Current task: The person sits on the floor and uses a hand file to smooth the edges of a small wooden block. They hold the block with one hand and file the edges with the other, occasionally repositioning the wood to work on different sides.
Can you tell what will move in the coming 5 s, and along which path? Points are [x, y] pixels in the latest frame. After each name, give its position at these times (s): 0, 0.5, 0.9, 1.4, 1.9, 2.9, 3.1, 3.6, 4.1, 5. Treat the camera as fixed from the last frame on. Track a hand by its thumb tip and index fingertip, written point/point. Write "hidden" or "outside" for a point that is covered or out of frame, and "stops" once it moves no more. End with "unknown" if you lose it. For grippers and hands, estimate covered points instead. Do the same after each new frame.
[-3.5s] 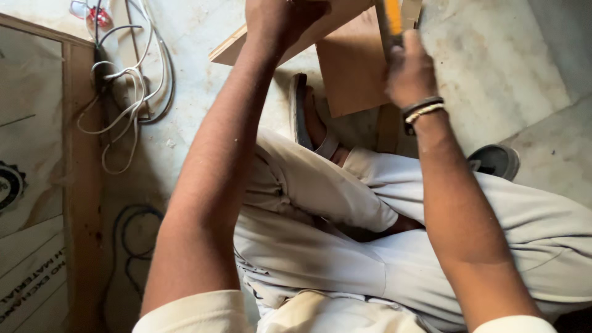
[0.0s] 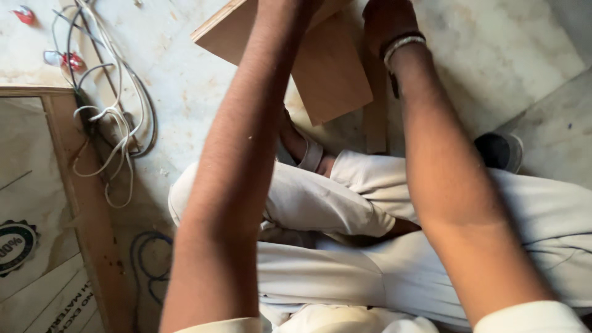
plywood board with one white face: hidden [292, 25] outside outside outside outside outside outside outside [336, 5]
orange blade file with black handle: hidden [381, 34] [397, 9] outside outside [401, 26] [398, 9] outside outside [423, 7]
right hand: [373, 21]/[375, 21] [369, 31]/[374, 27] [378, 28]/[396, 21] [375, 24]/[383, 22] [381, 18]/[396, 12] [388, 34]/[395, 31] [387, 15]/[392, 9] outside [389, 12]/outside [394, 13]/outside

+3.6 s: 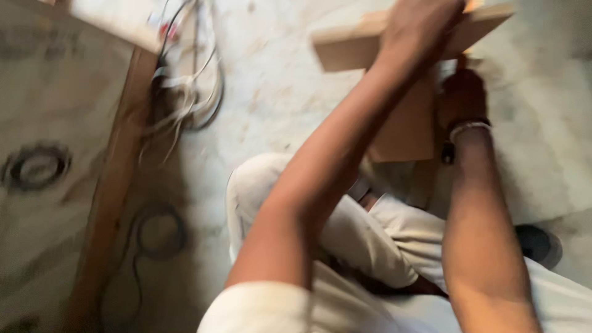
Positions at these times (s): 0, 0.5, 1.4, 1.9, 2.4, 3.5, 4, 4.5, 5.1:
plywood board with one white face: [409, 42] [417, 30] [422, 87] [411, 73] [412, 74] [434, 62] [438, 63] [432, 64] [432, 62]
orange blade file with black handle: [461, 72] [468, 73] [478, 114] [468, 117] [469, 99] [485, 93] stops
left hand: [457, 16]/[451, 12] [466, 8]/[464, 6] [466, 66]/[465, 62] [461, 53]/[462, 46] [460, 51]/[462, 46] [479, 51]/[476, 33] [480, 52]/[476, 34] [476, 53]/[473, 33] [475, 51]/[474, 30]
right hand: [446, 90]/[456, 77] [449, 108]/[456, 96] [453, 110]/[465, 102] [460, 116]/[464, 114] [455, 103]/[457, 100] [465, 106]/[477, 91] [466, 101]/[487, 72] [455, 108]/[490, 77] [460, 108]/[490, 74]

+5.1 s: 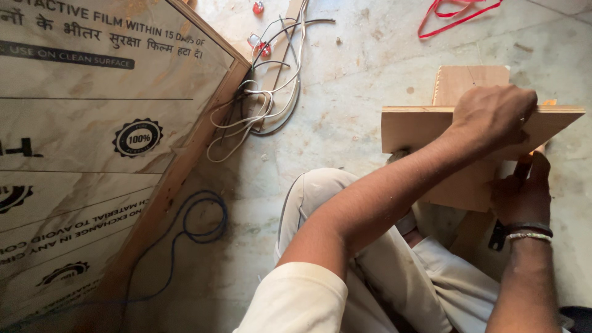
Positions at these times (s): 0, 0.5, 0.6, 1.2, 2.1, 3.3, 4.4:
plywood board with one white face: [478, 131] [477, 132] [477, 132] [477, 133] [476, 134] [477, 134] [466, 146]
orange blade file with black handle: [522, 169] [521, 170] [521, 170] [521, 171] [519, 172] [520, 173] [523, 198]
left hand: [522, 132]/[524, 113] [519, 134]/[522, 115] [519, 132]/[522, 115] [519, 133]/[521, 115] [519, 132]/[522, 117] [520, 136]/[522, 118] [522, 150]/[522, 130]
right hand: [496, 179]/[532, 155] [500, 180]/[531, 154] [504, 180]/[530, 154] [495, 180]/[530, 156] [495, 180]/[527, 155] [505, 181]/[532, 150] [501, 217]/[528, 191]

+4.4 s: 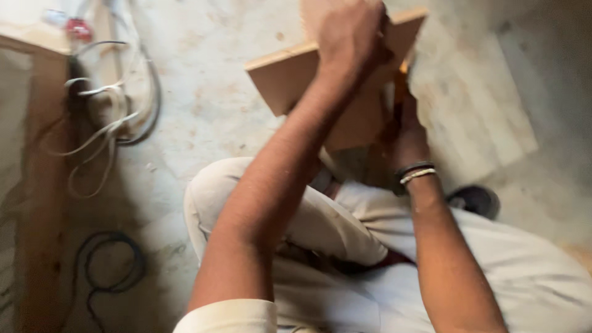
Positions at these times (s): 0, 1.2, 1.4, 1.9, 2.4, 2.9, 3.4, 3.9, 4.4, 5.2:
plywood board with one white face: [336, 67] [351, 67] [359, 67] [365, 116] [349, 134] [349, 114] [345, 57] [334, 67] [339, 68] [347, 71]
orange blade file with black handle: [401, 97] [459, 157] [477, 121] [477, 130] [478, 134] [451, 129] [407, 118] [410, 117] [402, 121] [441, 70]
left hand: [383, 52]/[376, 30] [399, 61]/[381, 38] [402, 65]/[377, 46] [390, 123]/[388, 104] [362, 175]/[378, 142] [380, 128]/[384, 109] [378, 54]/[361, 39] [369, 58]/[351, 35] unknown
right hand: [390, 123]/[404, 89] [457, 162]/[479, 122] [478, 132]/[497, 99] [477, 135]/[496, 118] [480, 138]/[497, 123] [450, 131]/[469, 109] [403, 132]/[413, 96] [407, 134]/[420, 96] [398, 137]/[414, 100] [440, 82]/[448, 52]

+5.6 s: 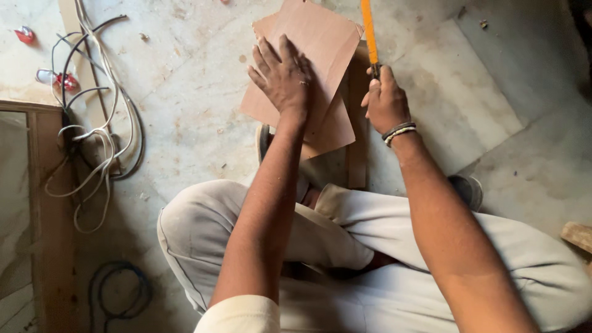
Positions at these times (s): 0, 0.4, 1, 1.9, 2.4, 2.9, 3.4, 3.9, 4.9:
plywood board with one white face: [301, 68] [303, 68] [301, 72] [305, 73] [304, 70] [306, 71] [310, 81] [314, 70] [310, 67]
orange blade file with black handle: [376, 69] [372, 55] [366, 39] [389, 68] [376, 55] [369, 40] [415, 127] [387, 58] [374, 35]
left hand: [305, 51]/[280, 31] [336, 50]/[288, 18] [337, 55]/[295, 22] [346, 60]/[302, 25] [352, 63]/[307, 23] [349, 58]/[309, 30] [349, 61]/[299, 32] [348, 58]/[300, 25] [348, 56]/[302, 25]
right hand: [375, 81]/[371, 74] [372, 68]/[375, 64] [365, 51]/[373, 49] [386, 79]/[391, 81] [376, 69]/[383, 66] [372, 57]/[379, 50] [410, 137]/[406, 136] [387, 70]/[386, 73] [374, 50]/[382, 49]

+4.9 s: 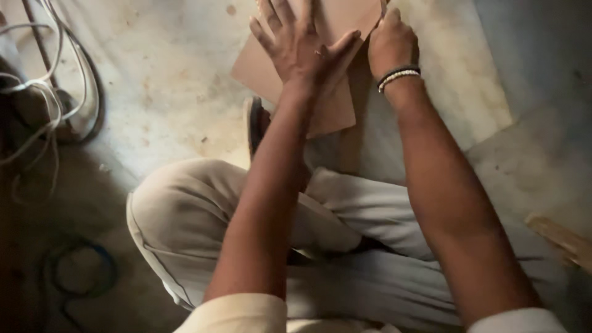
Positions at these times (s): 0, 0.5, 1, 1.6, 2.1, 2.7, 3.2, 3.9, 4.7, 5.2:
plywood board with one white face: [308, 42] [303, 41] [304, 37] [304, 37] [310, 39] [299, 52] [300, 46] [300, 49] [302, 41] [304, 36]
orange blade file with black handle: [384, 7] [386, 14] [385, 24] [386, 58] [398, 39] [380, 40] [385, 67] [385, 26] [388, 15] [387, 17]
left hand: [356, 35]/outside [354, 24]/outside [354, 17]/outside [358, 22]/outside [360, 34]/outside [356, 35]/outside [355, 27]/outside [360, 36]/outside [351, 67]/outside [351, 59]/outside
right hand: [380, 26]/[389, 26] [382, 34]/[389, 35] [378, 44]/[386, 42] [381, 67]/[391, 58] [390, 51]/[395, 54] [375, 48]/[380, 52] [380, 77]/[383, 82] [382, 37]/[384, 48] [383, 41]/[393, 40] [384, 44]/[392, 43]

